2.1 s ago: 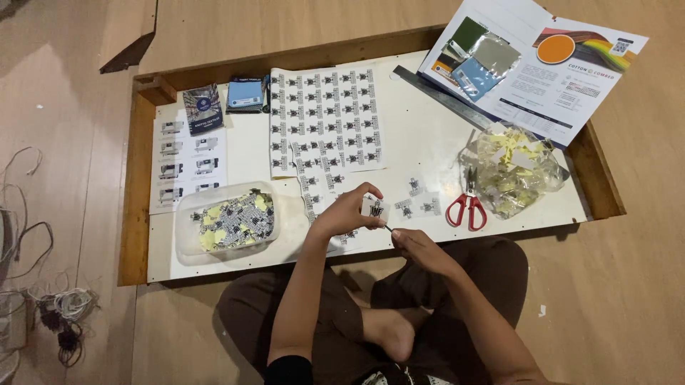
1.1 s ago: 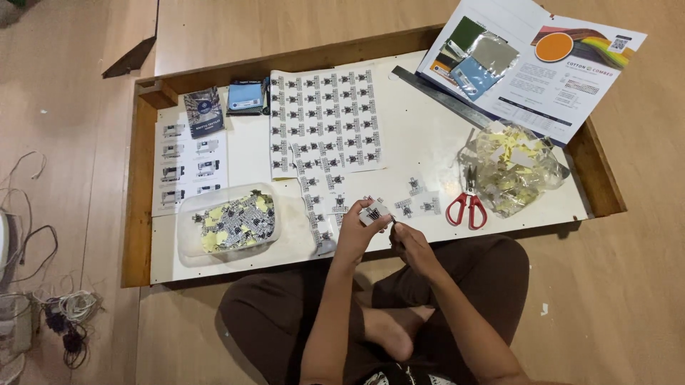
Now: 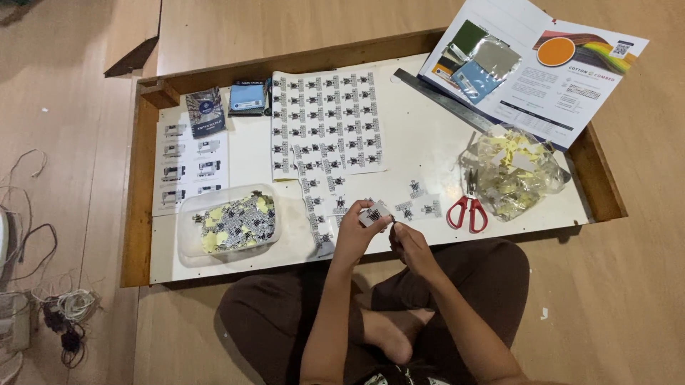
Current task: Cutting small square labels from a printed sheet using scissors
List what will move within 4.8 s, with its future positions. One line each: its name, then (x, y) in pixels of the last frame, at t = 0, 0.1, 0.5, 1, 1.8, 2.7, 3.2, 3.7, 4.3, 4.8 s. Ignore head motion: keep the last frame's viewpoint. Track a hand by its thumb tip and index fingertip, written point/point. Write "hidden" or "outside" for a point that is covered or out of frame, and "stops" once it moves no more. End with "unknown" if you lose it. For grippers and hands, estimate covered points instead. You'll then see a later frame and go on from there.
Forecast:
left hand: (389, 219)/(376, 208) (390, 219)/(376, 208) (390, 221)/(376, 209) (383, 226)/(373, 205) (386, 231)/(377, 205) (383, 222)/(366, 205) (379, 228)/(366, 205) (381, 227)/(370, 202) (386, 226)/(371, 204) (388, 224)/(374, 206)
right hand: (396, 223)/(394, 243) (397, 223)/(394, 245) (397, 222)/(396, 243) (398, 229)/(398, 251) (398, 230)/(400, 250) (393, 230)/(391, 251) (394, 234)/(382, 248) (397, 231)/(381, 234) (396, 230)/(389, 249) (400, 229)/(391, 246)

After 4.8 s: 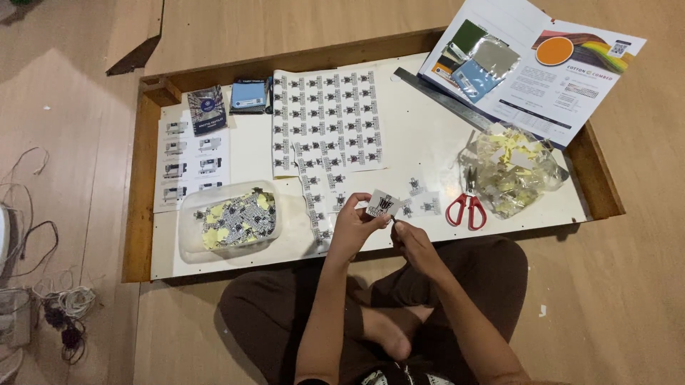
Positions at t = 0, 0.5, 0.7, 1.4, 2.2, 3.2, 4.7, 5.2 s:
small printed square label: (383, 205) (386, 207) (386, 207) (389, 208) (391, 206) (392, 206) (393, 228) (396, 227)
small black thread snips: (395, 222) (396, 224) (395, 224) (395, 224) (397, 222) (398, 223) (400, 244) (401, 242)
left hand: (388, 217)/(374, 200) (388, 222)/(376, 198) (386, 223)/(377, 197) (385, 224)/(378, 200) (389, 217)/(373, 198) (391, 218)/(374, 203) (387, 232)/(380, 223) (390, 232)/(382, 224)
right hand: (400, 224)/(391, 240) (400, 223)/(403, 245) (401, 224)/(402, 245) (400, 225)/(395, 243) (401, 224)/(396, 242) (403, 224)/(394, 240) (403, 242)/(404, 262) (403, 240)/(406, 258)

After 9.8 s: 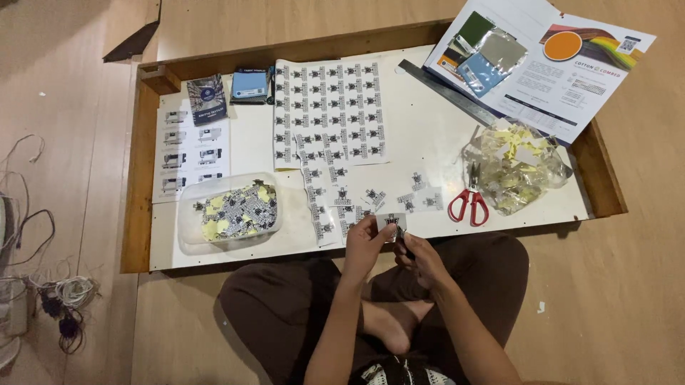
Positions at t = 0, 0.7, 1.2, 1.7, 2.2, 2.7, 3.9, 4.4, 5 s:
small black thread snips: (404, 245) (403, 241) (403, 238) (402, 237) (402, 236) (401, 237) (413, 222) (418, 217) (430, 215)
left hand: (396, 224)/(390, 226) (396, 224)/(390, 225) (397, 220)/(388, 233) (396, 217)/(386, 230) (396, 217)/(387, 231) (394, 220)/(384, 234) (387, 226)/(380, 215) (389, 227)/(387, 219) (379, 220)/(379, 217)
right hand: (406, 230)/(402, 252) (404, 234)/(401, 250) (406, 230)/(399, 246) (405, 227)/(402, 247) (405, 228)/(403, 248) (405, 229)/(404, 247) (394, 229)/(397, 231) (404, 223)/(405, 220) (419, 216)/(412, 211)

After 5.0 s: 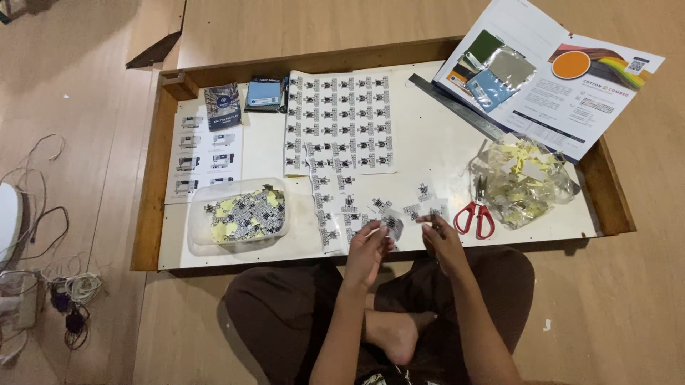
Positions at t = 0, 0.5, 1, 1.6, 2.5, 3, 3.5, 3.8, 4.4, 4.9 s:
small black thread snips: (436, 225) (414, 248) (416, 241) (407, 246) (401, 244) (405, 249) (405, 256) (403, 255) (399, 250) (398, 249)
right hand: (424, 225)/(418, 221) (411, 240)/(400, 245) (412, 241)/(405, 231) (409, 242)/(407, 258) (402, 236)/(402, 255) (400, 240)/(399, 253) (400, 243)/(400, 262) (400, 244)/(399, 264) (401, 250)/(389, 257) (403, 243)/(396, 261)

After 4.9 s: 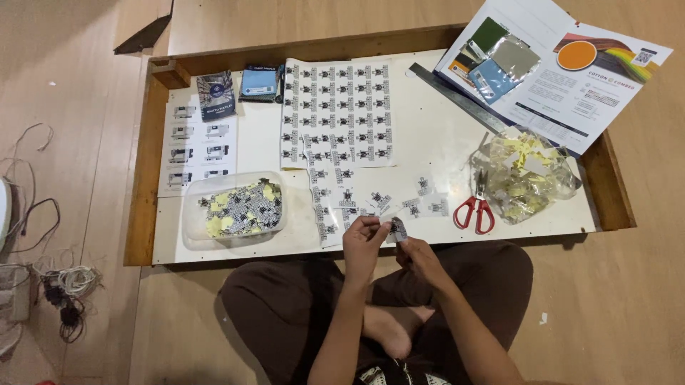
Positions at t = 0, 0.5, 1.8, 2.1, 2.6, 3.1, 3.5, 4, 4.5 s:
small printed square label: (397, 229) (373, 223) (381, 221) (383, 222) (383, 224) (383, 227) stops
small black thread snips: (399, 245) (391, 232) (393, 223) stops
left hand: (390, 224)/(382, 222) (369, 213)/(362, 216) (382, 217)/(381, 209) (386, 218)/(383, 209) (385, 220)/(382, 211) (384, 222)/(381, 213) (385, 223)/(382, 213) (386, 217)/(384, 213) (389, 217)/(386, 212)

